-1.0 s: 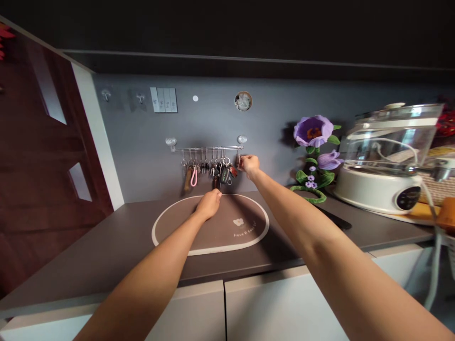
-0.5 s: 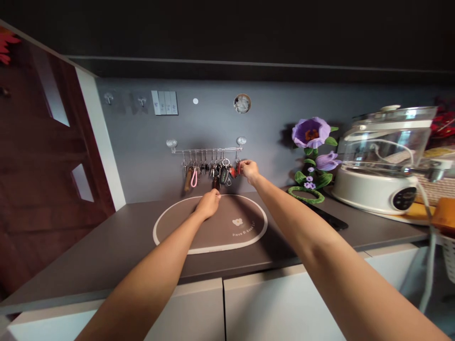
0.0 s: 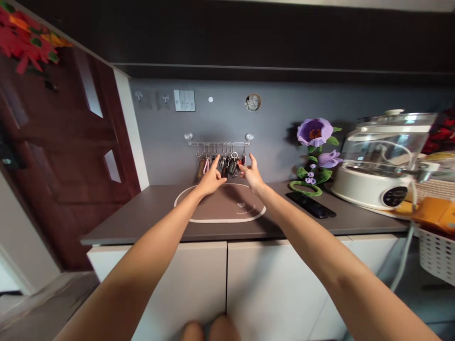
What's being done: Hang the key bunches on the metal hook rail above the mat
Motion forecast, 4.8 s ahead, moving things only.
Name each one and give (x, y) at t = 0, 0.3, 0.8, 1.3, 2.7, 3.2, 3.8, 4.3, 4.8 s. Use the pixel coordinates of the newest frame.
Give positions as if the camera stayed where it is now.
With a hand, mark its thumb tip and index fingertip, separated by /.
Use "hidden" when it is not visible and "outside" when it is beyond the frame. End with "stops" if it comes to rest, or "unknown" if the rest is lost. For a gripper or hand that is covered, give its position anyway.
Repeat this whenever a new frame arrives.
key bunch with tan tag: (201, 167) (201, 167) (201, 167) (201, 167) (209, 160) (206, 172) (203, 187) (189, 193) (184, 196)
key bunch with pink loop: (207, 165) (207, 165) (207, 165) (207, 165) (212, 163) (209, 174) (205, 190) (203, 199) (203, 199)
key bunch with dark brown leather fob: (224, 169) (224, 169) (224, 169) (224, 169) (226, 167) (223, 157) (218, 193) (216, 197) (216, 197)
key bunch with black car fob: (232, 165) (232, 165) (232, 165) (232, 165) (232, 162) (229, 150) (238, 190) (245, 196) (239, 193)
key bunch with red tag: (241, 163) (241, 163) (241, 163) (241, 163) (239, 157) (237, 167) (235, 180) hidden hidden
left hand: (226, 181)/(217, 157) (212, 202)/(200, 171) (207, 206)/(191, 178) (203, 164)/(193, 157) (204, 151)/(217, 153) unknown
right hand: (240, 166)/(249, 154) (227, 193)/(241, 168) (226, 203)/(233, 178) (244, 158)/(249, 155) (245, 153)/(235, 153) (241, 140)/(234, 141) (239, 172)/(235, 179) (240, 182)/(242, 184) (231, 180)/(230, 180)

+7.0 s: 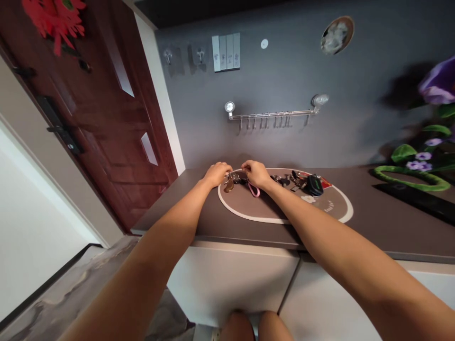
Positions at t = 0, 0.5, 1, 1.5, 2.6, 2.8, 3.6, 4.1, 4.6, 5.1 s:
key bunch with tan tag: (229, 184) (230, 185) (229, 182) (231, 177) (234, 174) (234, 173) (244, 155) (239, 144) (241, 146) hidden
left hand: (228, 173)/(232, 175) (226, 175)/(229, 175) (224, 169)/(227, 172) (228, 163)/(235, 165) (231, 152)/(230, 146) (232, 152)/(231, 145) (230, 161)/(229, 168) (231, 165)/(228, 171) stops
right hand: (245, 168)/(241, 168) (244, 172)/(240, 171) (243, 172)/(239, 172) (238, 166)/(237, 167) (235, 167)/(234, 164) (235, 161)/(235, 162) (245, 141)/(245, 145) (245, 130)/(244, 129) (245, 133)/(242, 134) unknown

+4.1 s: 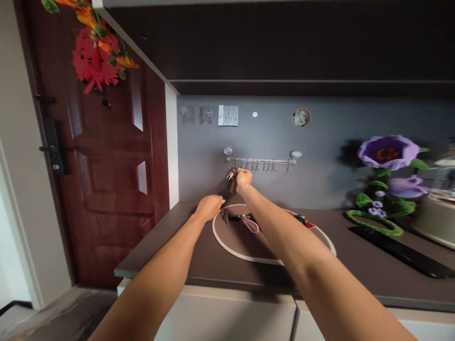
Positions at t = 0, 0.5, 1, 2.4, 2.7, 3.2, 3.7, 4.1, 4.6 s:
small silver key bunch: (225, 217) (225, 217) (225, 217) (226, 216) (226, 212) (227, 205) (229, 204) (236, 199) (241, 184)
left hand: (224, 200)/(221, 206) (222, 200)/(219, 205) (221, 201)/(222, 204) (223, 207)/(225, 211) (225, 202)/(226, 206) (227, 197)/(227, 199) (230, 197)/(229, 200) (230, 200)/(231, 203) (233, 206)/(234, 210)

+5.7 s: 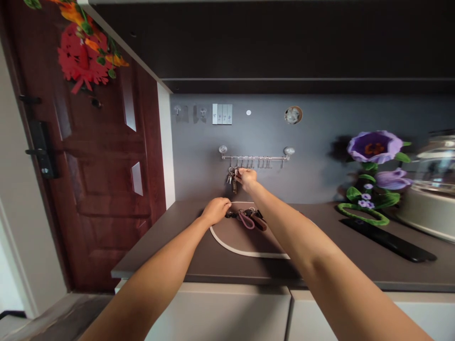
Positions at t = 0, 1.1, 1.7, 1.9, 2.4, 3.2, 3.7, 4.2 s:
black-headed key bunch: (232, 214) (232, 214) (232, 213) (232, 213) (230, 210) (230, 209) (232, 207) (243, 190)
left hand: (229, 204)/(230, 209) (227, 204)/(230, 205) (229, 213)/(229, 214) (228, 212)/(228, 214) (227, 204)/(228, 205) (230, 199)/(229, 202) (232, 199)/(231, 200) (230, 189)/(232, 192)
right hand: (238, 171)/(239, 170) (237, 194)/(236, 191) (236, 212)/(230, 213) (236, 211)/(230, 213) (235, 209)/(231, 207) (231, 202)/(231, 204) (234, 200)/(233, 202) (245, 186)/(243, 187)

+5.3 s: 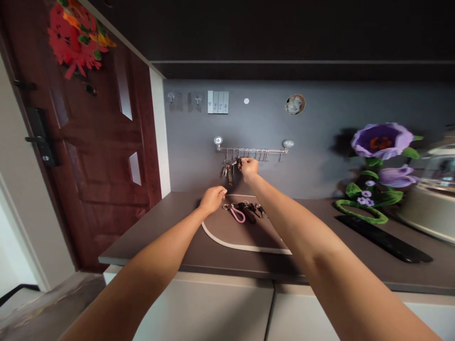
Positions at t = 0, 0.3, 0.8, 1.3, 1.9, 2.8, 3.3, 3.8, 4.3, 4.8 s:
key bunch with pink loop: (237, 214) (237, 214) (237, 214) (237, 214) (234, 212) (233, 211) (231, 203) stops
left hand: (226, 191)/(227, 197) (224, 191)/(225, 197) (223, 192)/(224, 197) (225, 197)/(227, 198) (226, 206)/(225, 208) (223, 190)/(222, 192) (221, 183)/(221, 186) stops
right hand: (241, 157)/(237, 159) (241, 160)/(239, 163) (244, 166)/(243, 163) (238, 190)/(235, 188) (234, 202)/(231, 204) (233, 202)/(231, 204) (232, 195)/(230, 194) (228, 199)/(232, 193) (230, 196)/(229, 194) (237, 189)/(236, 192)

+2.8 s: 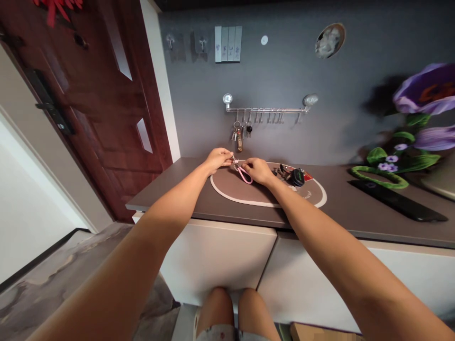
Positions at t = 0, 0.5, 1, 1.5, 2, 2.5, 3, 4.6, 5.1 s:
key bunch with pink loop: (243, 173) (242, 165) (241, 163) (241, 161) (242, 163) (247, 159) (254, 148) hidden (258, 138)
left hand: (233, 154)/(232, 156) (232, 147)/(231, 149) (235, 148)/(235, 150) (234, 145)/(234, 148) (234, 148)/(234, 150) (243, 159)/(242, 161) (243, 160)/(243, 166) (241, 159)/(241, 164) (241, 160)/(244, 161)
right hand: (243, 165)/(241, 168) (243, 158)/(241, 157) (238, 162)/(243, 156) (241, 159)/(240, 157) (248, 151)/(247, 155) (253, 147)/(252, 150) (261, 133)/(261, 138) unknown

